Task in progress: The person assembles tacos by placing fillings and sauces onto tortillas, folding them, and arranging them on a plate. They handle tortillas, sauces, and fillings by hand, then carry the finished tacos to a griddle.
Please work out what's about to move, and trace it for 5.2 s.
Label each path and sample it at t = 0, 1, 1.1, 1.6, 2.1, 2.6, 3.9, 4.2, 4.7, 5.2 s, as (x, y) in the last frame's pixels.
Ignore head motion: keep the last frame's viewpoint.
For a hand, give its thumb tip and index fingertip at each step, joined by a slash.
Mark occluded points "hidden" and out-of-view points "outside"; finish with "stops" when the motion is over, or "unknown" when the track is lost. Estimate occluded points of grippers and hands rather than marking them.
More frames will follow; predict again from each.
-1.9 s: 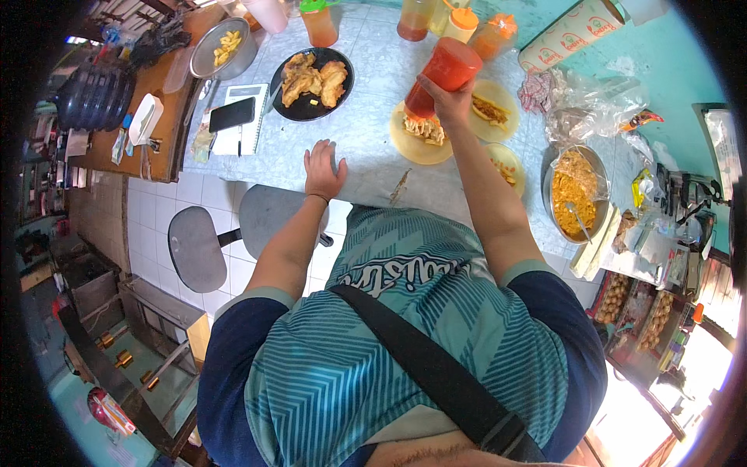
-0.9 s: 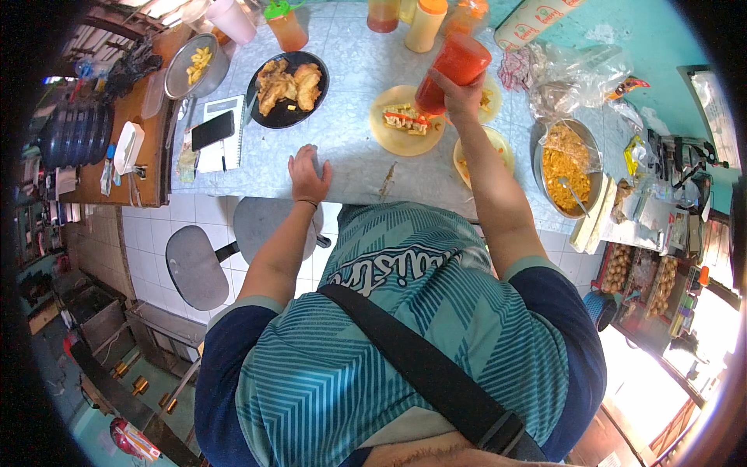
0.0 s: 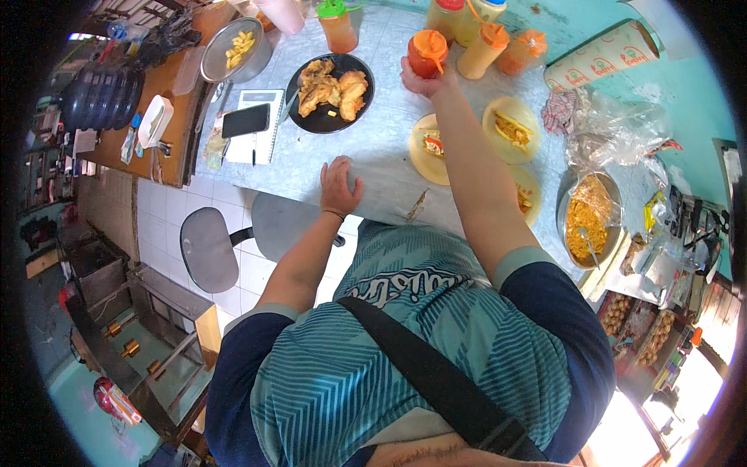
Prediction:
tortilla with filling, mayonnaise and red sauce: (434, 147) (449, 135) (449, 134) (443, 133) (442, 131) (438, 137) (446, 133) stops
left hand: (357, 180)/(348, 164) (429, 150)/(429, 142) (437, 137)/(435, 128) (435, 129)/(429, 124) (429, 130)/(426, 124) (418, 153)/(427, 139) (446, 154)/(460, 150) stops
right hand: (428, 52)/(413, 48) (456, 160)/(457, 154) (457, 145)/(460, 138) (452, 137)/(457, 127) (437, 147)/(441, 136) (438, 156)/(442, 140) (465, 159)/(470, 159) stops

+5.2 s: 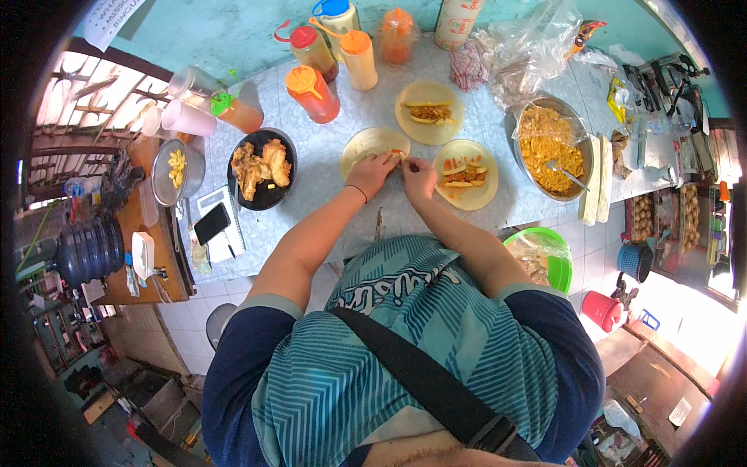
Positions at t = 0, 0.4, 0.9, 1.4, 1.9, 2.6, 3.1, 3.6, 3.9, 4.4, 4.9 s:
tortilla with filling, mayonnaise and red sauce: (375, 147) (372, 149) (369, 148) (371, 151) (370, 149) (370, 161) (372, 157) (372, 158) (375, 164) (369, 172) (369, 170)
left hand: (384, 169)/(397, 157) (385, 169)/(393, 154) (383, 168)/(386, 154) (371, 172)/(371, 160) (367, 169)/(365, 153) (364, 177)/(363, 170) (364, 166)/(364, 164) (366, 173)/(362, 155) (363, 177)/(361, 163) (364, 182)/(361, 170) (366, 180)/(368, 171)
right hand: (404, 165)/(408, 159) (395, 174)/(391, 158) (393, 175)/(387, 158) (390, 172)/(384, 157) (380, 162)/(381, 149) (386, 172)/(377, 160) (391, 171)/(378, 160) (388, 162)/(381, 152) (390, 161)/(385, 156) (387, 176)/(374, 169) (386, 176)/(372, 170)

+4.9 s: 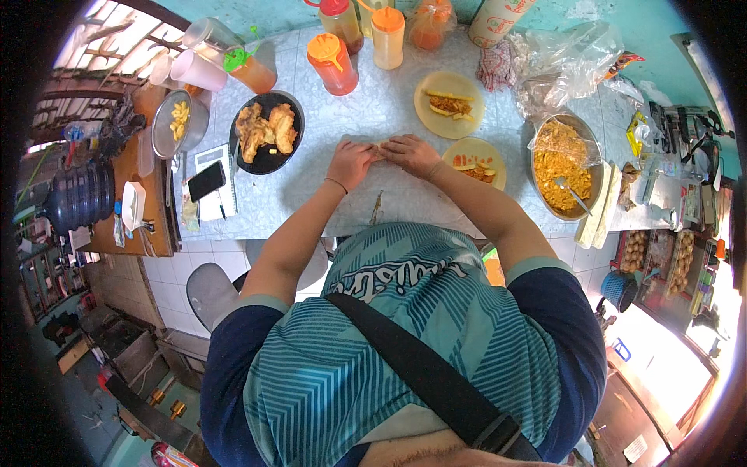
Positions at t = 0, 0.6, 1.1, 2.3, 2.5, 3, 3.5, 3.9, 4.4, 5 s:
tortilla with filling, mayonnaise and red sauce: (377, 151) (375, 162) (365, 157) (353, 151) (352, 157) (319, 142) (319, 123) (317, 134) stops
tortilla with filling and sausage slices: (476, 169) (476, 169) (476, 169) (476, 169) (476, 169) (476, 169) (476, 169) (471, 173) (469, 170) (394, 156)
left hand: (372, 160)/(376, 151) (377, 171)/(375, 157) (352, 152)/(342, 148) (345, 147)/(357, 146) (352, 152)/(353, 149) (329, 147)/(316, 150) (330, 129)/(311, 124) (436, 167)/(428, 161) (434, 158)/(432, 154) (362, 161)/(356, 143)
right hand: (393, 159)/(379, 151) (393, 169)/(383, 159) (385, 161)/(378, 152) (361, 159)/(362, 151) (355, 162)/(356, 155) (372, 183)/(374, 173) (447, 178)/(449, 172) (499, 170)/(501, 167) (501, 165)/(501, 162) (424, 151)/(429, 138)

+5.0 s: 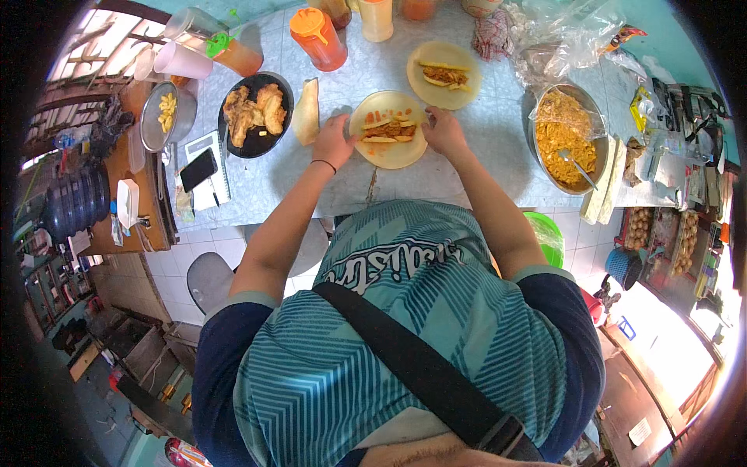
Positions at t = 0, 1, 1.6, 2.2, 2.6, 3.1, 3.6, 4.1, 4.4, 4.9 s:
mayonnaise squeeze bottle with orange cap: (376, 16) (376, 11) (531, 39) (434, 101) (380, 88) (370, 80) (367, 77) (376, 74) (381, 69) (391, 56)
left hand: (356, 137)/(348, 119) (270, 221)/(255, 221) (269, 193)/(252, 198) (357, 148)/(340, 115) (387, 128)/(373, 86) (386, 118)/(375, 96) (381, 114)/(374, 91) (386, 112)/(379, 92) (390, 113)/(384, 92) (402, 105)/(398, 89)
right hand: (420, 124)/(425, 110) outside (434, 60)/(476, 10) (381, 117)/(401, 59) (358, 112)/(366, 69) (349, 101)/(362, 61) (346, 99)/(358, 59) (350, 94)/(365, 55) (356, 89)/(375, 53) (366, 79)/(388, 49)

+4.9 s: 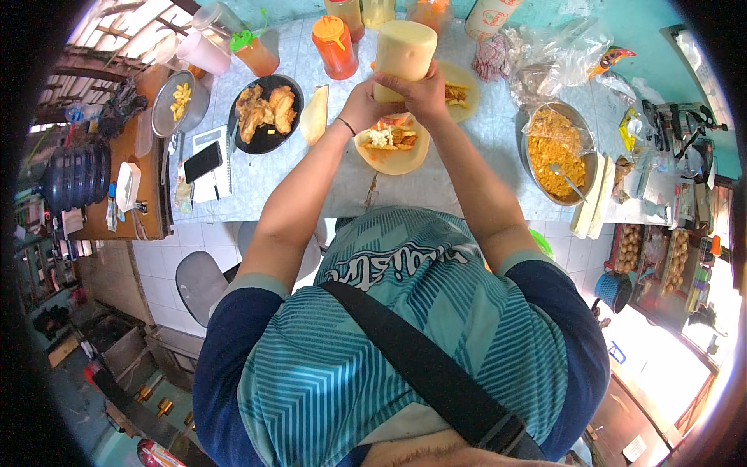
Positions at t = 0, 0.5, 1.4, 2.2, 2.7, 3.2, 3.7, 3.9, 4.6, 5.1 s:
tortilla with filling and sausage slices: (392, 140) (392, 140) (392, 140) (392, 140) (392, 140) (392, 140) (393, 129) stops
mayonnaise squeeze bottle with orange cap: (403, 62) (419, 68) (436, 64) (400, 69) (439, 82) (508, 142) stops
left hand: (406, 112)/(403, 99) (418, 111)/(412, 93) (431, 112)/(426, 95) (401, 115)/(397, 91) (410, 107)/(392, 67) (379, 179)/(380, 172) (372, 135)/(369, 135) (371, 123)/(367, 123) (383, 151)/(378, 130) (387, 156)/(380, 137)
right hand: (377, 83)/(398, 60) (392, 81)/(416, 61) (408, 76)/(433, 60) (371, 83)/(392, 59) (435, 75)/(440, 70) (509, 136)/(494, 127) (407, 160)/(412, 147) (394, 146)/(391, 133) (389, 146)/(391, 129) (392, 148)/(393, 136)

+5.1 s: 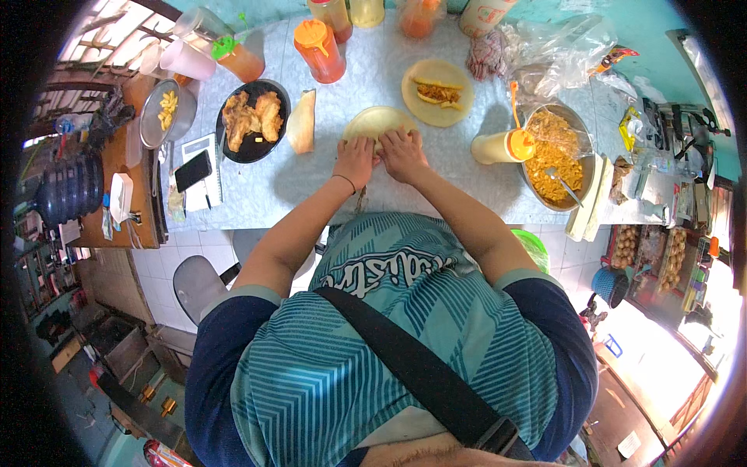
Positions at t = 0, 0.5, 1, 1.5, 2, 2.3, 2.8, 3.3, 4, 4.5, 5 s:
tortilla with filling and sausage slices: (378, 133) (383, 133) (382, 131) (381, 128) (377, 128) (376, 129) (373, 132) (372, 127) (370, 128) (372, 127) (370, 120)
left hand: (378, 160)/(371, 140) (396, 158)/(393, 139) (390, 151)/(409, 135) (393, 145)/(406, 136) (387, 146)/(397, 134) (386, 151)/(395, 136) (380, 161)/(376, 142) (375, 152)/(370, 134) (366, 149)/(364, 138) (368, 147)/(364, 128) (364, 139)/(362, 120)
right hand: (382, 151)/(383, 139) (417, 151)/(425, 142) (410, 143)/(415, 142) (407, 142)/(413, 145) (400, 150)/(401, 140) (404, 153)/(404, 137) (393, 158)/(389, 139) (385, 143)/(385, 134) (384, 143)/(380, 132) (387, 143)/(378, 127) (385, 129)/(377, 118)

